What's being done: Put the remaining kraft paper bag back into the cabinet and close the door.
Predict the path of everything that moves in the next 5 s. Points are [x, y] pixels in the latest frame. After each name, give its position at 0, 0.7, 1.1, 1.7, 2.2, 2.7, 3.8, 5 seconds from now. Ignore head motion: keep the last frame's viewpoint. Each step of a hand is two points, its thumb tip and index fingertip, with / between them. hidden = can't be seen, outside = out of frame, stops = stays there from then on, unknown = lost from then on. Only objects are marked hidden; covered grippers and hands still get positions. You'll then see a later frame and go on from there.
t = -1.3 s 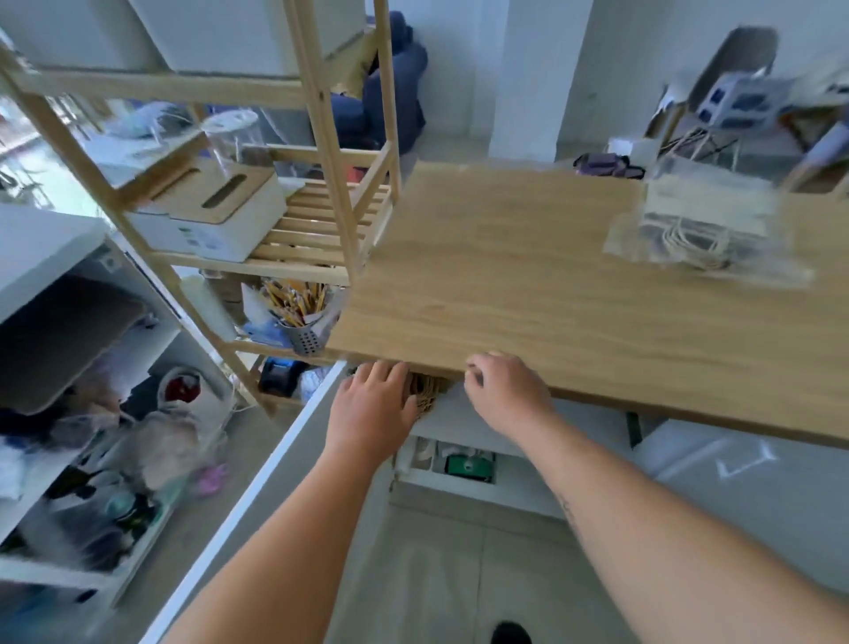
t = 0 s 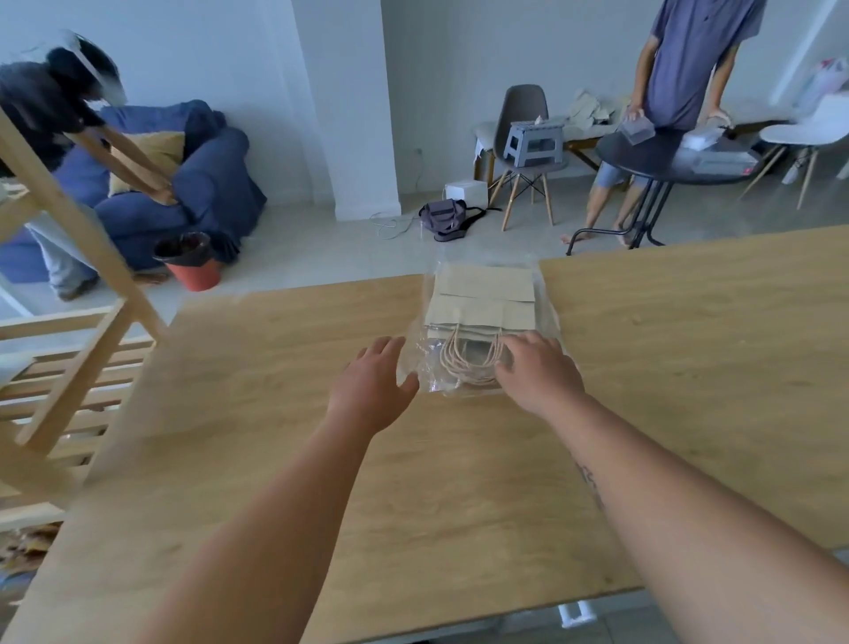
kraft paper bags in clear plastic wrap: [483, 323] [478, 321] [480, 322] [470, 335] [452, 337] [412, 400] outside [365, 616]
left hand: [414, 369]/[399, 334] [445, 318]/[436, 292] [459, 315]/[442, 300] [442, 304]/[427, 299] [413, 309]/[410, 297] [356, 378]/[339, 359] outside [320, 600]/[302, 588]
right hand: [504, 356]/[501, 335] [507, 315]/[517, 298] [498, 312]/[526, 305] [505, 320]/[525, 319] [491, 323]/[506, 311] [459, 365]/[473, 346] outside [407, 610]/[416, 575]

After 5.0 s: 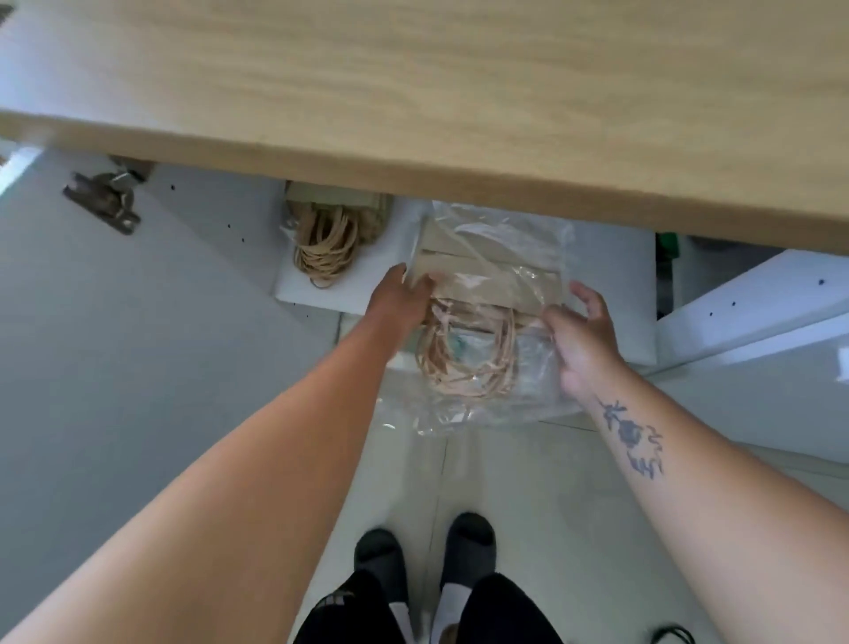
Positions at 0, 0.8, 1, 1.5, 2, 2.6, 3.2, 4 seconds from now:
kraft paper bags in clear plastic wrap: [483, 308] [468, 264] [450, 257] [450, 257] [450, 257] [450, 257] [450, 257] hidden
white cabinet door: [133, 359] [133, 359] [133, 359] [133, 359] [178, 493] [296, 500] [439, 438] [463, 349]
left hand: [431, 272]/[405, 262] [452, 327]/[446, 264] [426, 346]/[404, 277] outside outside outside [301, 501]/[330, 369] [474, 177]/[429, 85]
right hand: [543, 315]/[564, 283] [500, 285]/[509, 256] [484, 312]/[492, 271] [141, 410]/[145, 327] outside outside [479, 621]/[500, 502] [825, 420]/[807, 326]

